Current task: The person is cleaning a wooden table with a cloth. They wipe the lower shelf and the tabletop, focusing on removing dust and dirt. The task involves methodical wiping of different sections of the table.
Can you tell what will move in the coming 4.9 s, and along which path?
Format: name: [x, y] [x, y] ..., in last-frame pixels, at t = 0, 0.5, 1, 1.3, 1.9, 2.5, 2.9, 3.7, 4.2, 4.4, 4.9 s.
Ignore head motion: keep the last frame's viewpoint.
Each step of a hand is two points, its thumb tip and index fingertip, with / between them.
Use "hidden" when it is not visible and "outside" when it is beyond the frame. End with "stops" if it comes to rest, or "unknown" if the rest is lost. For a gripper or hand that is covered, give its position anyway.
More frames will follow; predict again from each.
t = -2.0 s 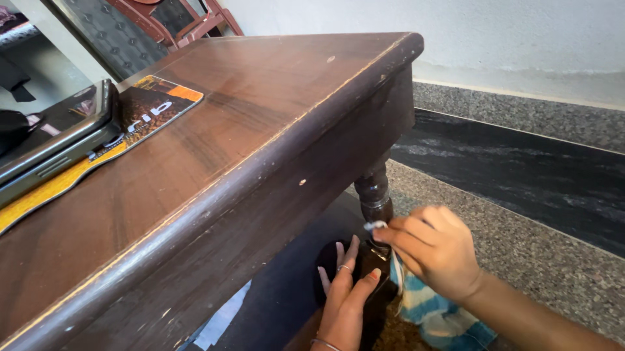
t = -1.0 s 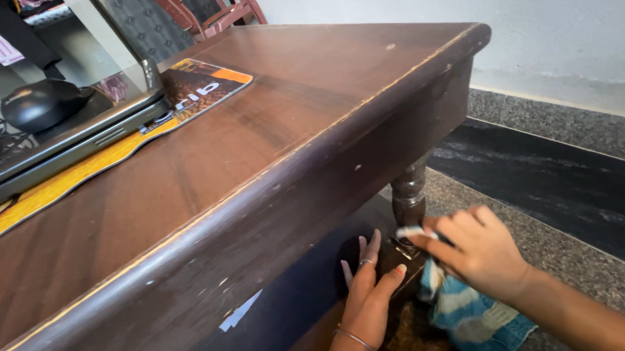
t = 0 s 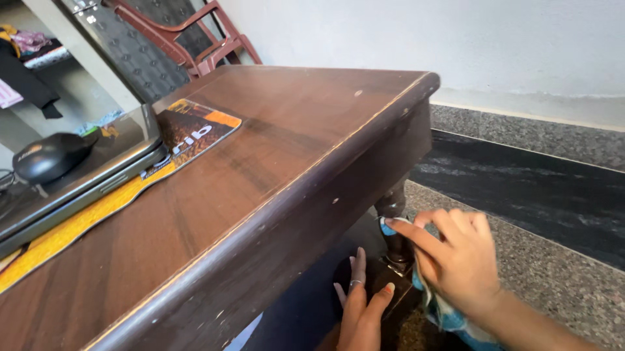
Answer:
blue and white striped cloth: [444, 307] [479, 298] [494, 307] [491, 301] [456, 307] [468, 301] [470, 295] [453, 306] [438, 295] [438, 305] [438, 298]
left hand: [389, 283]/[359, 254] [394, 286]/[362, 256] [393, 290]/[364, 252] [395, 287]/[365, 254] [398, 287]/[366, 255] [391, 288]/[363, 258] [390, 286]/[360, 256] [397, 289]/[365, 255] [391, 271]/[365, 224] [396, 272]/[362, 227] [403, 264]/[371, 212]
right hand: [416, 244]/[394, 223] [405, 224]/[400, 208] [406, 250]/[400, 215] [412, 238]/[405, 201] [411, 225]/[395, 208] [430, 241]/[394, 218] [423, 232]/[383, 214] [420, 235]/[408, 212] [414, 216]/[404, 195] [401, 217]/[395, 191] [415, 239]/[401, 183]

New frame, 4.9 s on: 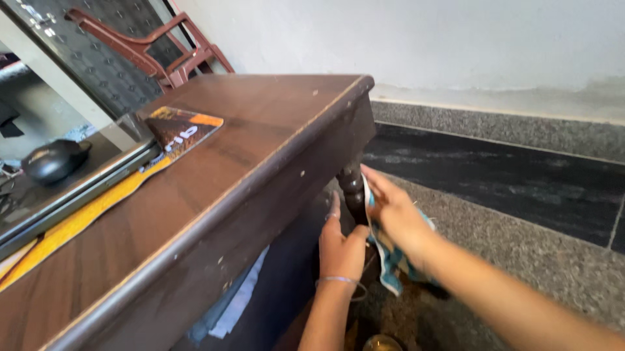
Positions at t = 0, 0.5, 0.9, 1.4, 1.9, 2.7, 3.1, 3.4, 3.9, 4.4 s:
blue and white striped cloth: [393, 253] [387, 250] [395, 254] [381, 264] [389, 254] [401, 259] [413, 237] [396, 252] [408, 255] [403, 258]
left hand: [363, 228]/[336, 190] [360, 228]/[341, 184] [358, 224]/[336, 177] [353, 232]/[333, 182] [354, 229]/[338, 182] [334, 193]/[342, 186] [322, 202]/[339, 191] [321, 197]/[332, 188] [320, 198]/[329, 187] [313, 203]/[320, 198]
right hand: [372, 208]/[358, 163] [370, 213]/[354, 171] [377, 232]/[363, 170] [366, 221]/[354, 176] [368, 218]/[349, 167] [362, 225]/[360, 167] [360, 237]/[350, 193] [374, 233]/[355, 202] [385, 230]/[352, 201] [383, 222]/[352, 193]

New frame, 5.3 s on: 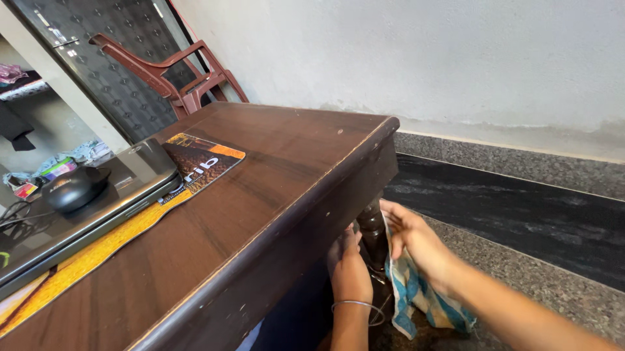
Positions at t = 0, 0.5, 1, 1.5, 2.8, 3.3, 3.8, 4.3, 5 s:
blue and white striped cloth: [418, 292] [405, 311] [396, 285] [402, 294] [404, 297] [407, 301] [402, 310] [408, 314] [413, 303]
left hand: [345, 226]/[354, 221] [351, 223]/[355, 217] [351, 221]/[357, 220] [350, 218]/[353, 216] [353, 238]/[357, 217] [361, 236]/[354, 222] [362, 243]/[356, 228] [368, 266]/[363, 236] [362, 234]/[355, 225]
right hand: [394, 251]/[363, 207] [377, 248]/[369, 207] [380, 223]/[380, 207] [383, 207]/[383, 204] [377, 216]/[379, 210] [377, 234]/[371, 224] [375, 246]/[364, 229] [378, 253]/[370, 239] [367, 232]/[365, 222]

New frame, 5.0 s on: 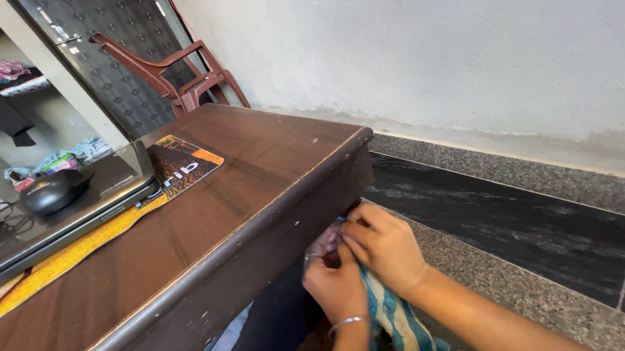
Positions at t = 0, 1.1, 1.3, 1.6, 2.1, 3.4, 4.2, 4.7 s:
blue and white striped cloth: [389, 307] [381, 286] [391, 295] [375, 306] [387, 312] [388, 310] [381, 302] [393, 304]
left hand: [343, 238]/[336, 229] [323, 217]/[321, 211] [343, 228]/[341, 214] [325, 225]/[321, 221] [331, 222]/[333, 216] [354, 250]/[329, 216] [348, 231]/[342, 227] [380, 244]/[333, 220]
right hand: [345, 236]/[343, 226] [379, 229]/[373, 212] [355, 223]/[360, 196] [350, 226]/[364, 218] [347, 245]/[351, 239] [356, 259]/[352, 249] [366, 251]/[363, 244] [375, 263]/[371, 257]

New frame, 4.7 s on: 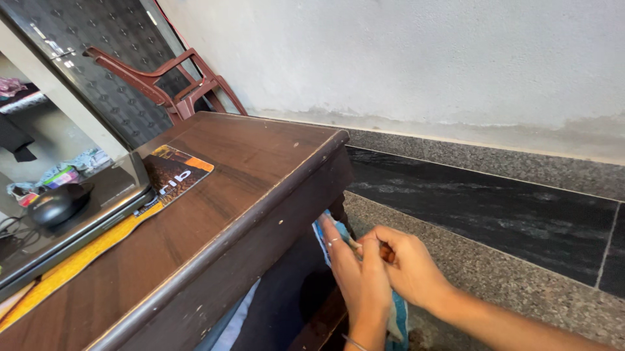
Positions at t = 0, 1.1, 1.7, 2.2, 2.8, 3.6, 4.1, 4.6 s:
blue and white striped cloth: [383, 292] [347, 287] [380, 303] [350, 287] [361, 285] [432, 340] outside outside
left hand: [368, 237]/[323, 216] [386, 251]/[332, 225] [362, 253]/[333, 227] [396, 251]/[338, 235] [413, 246]/[363, 237] outside/[364, 342] outside outside
right hand: [365, 255]/[362, 249] [372, 261]/[365, 252] [376, 268]/[371, 261] [386, 261]/[375, 242] [392, 260]/[383, 247] [430, 335]/[425, 330] outside outside

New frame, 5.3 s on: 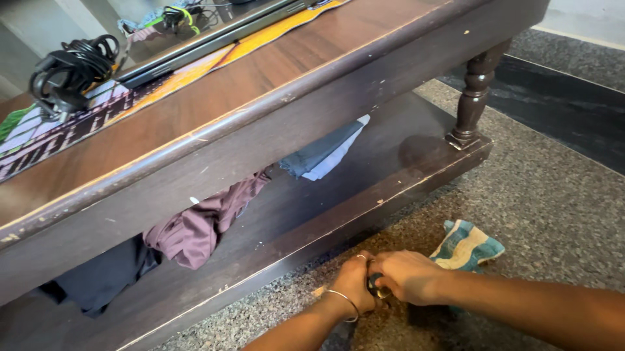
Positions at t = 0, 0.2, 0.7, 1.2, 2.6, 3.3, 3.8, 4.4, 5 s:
blue and white striped cloth: [461, 250] [459, 251] [453, 257] [452, 259] [447, 284] [459, 246] [445, 243] [446, 225] [432, 229]
small metal bowl: [377, 285] [373, 290] [372, 300] [362, 284] [372, 295] [372, 295] hidden hidden hidden
left hand: [388, 305]/[376, 262] [385, 310]/[373, 266] [376, 325]/[372, 277] [373, 323]/[378, 275] [381, 269]/[368, 239] [384, 223]/[361, 171] stops
right hand: [380, 286]/[375, 279] [375, 294]/[367, 281] [366, 299]/[370, 292] [373, 316]/[380, 303] [435, 236]/[434, 235] [428, 201]/[429, 198] [453, 183]/[452, 179] [466, 165]/[466, 162] [453, 192]/[454, 186]

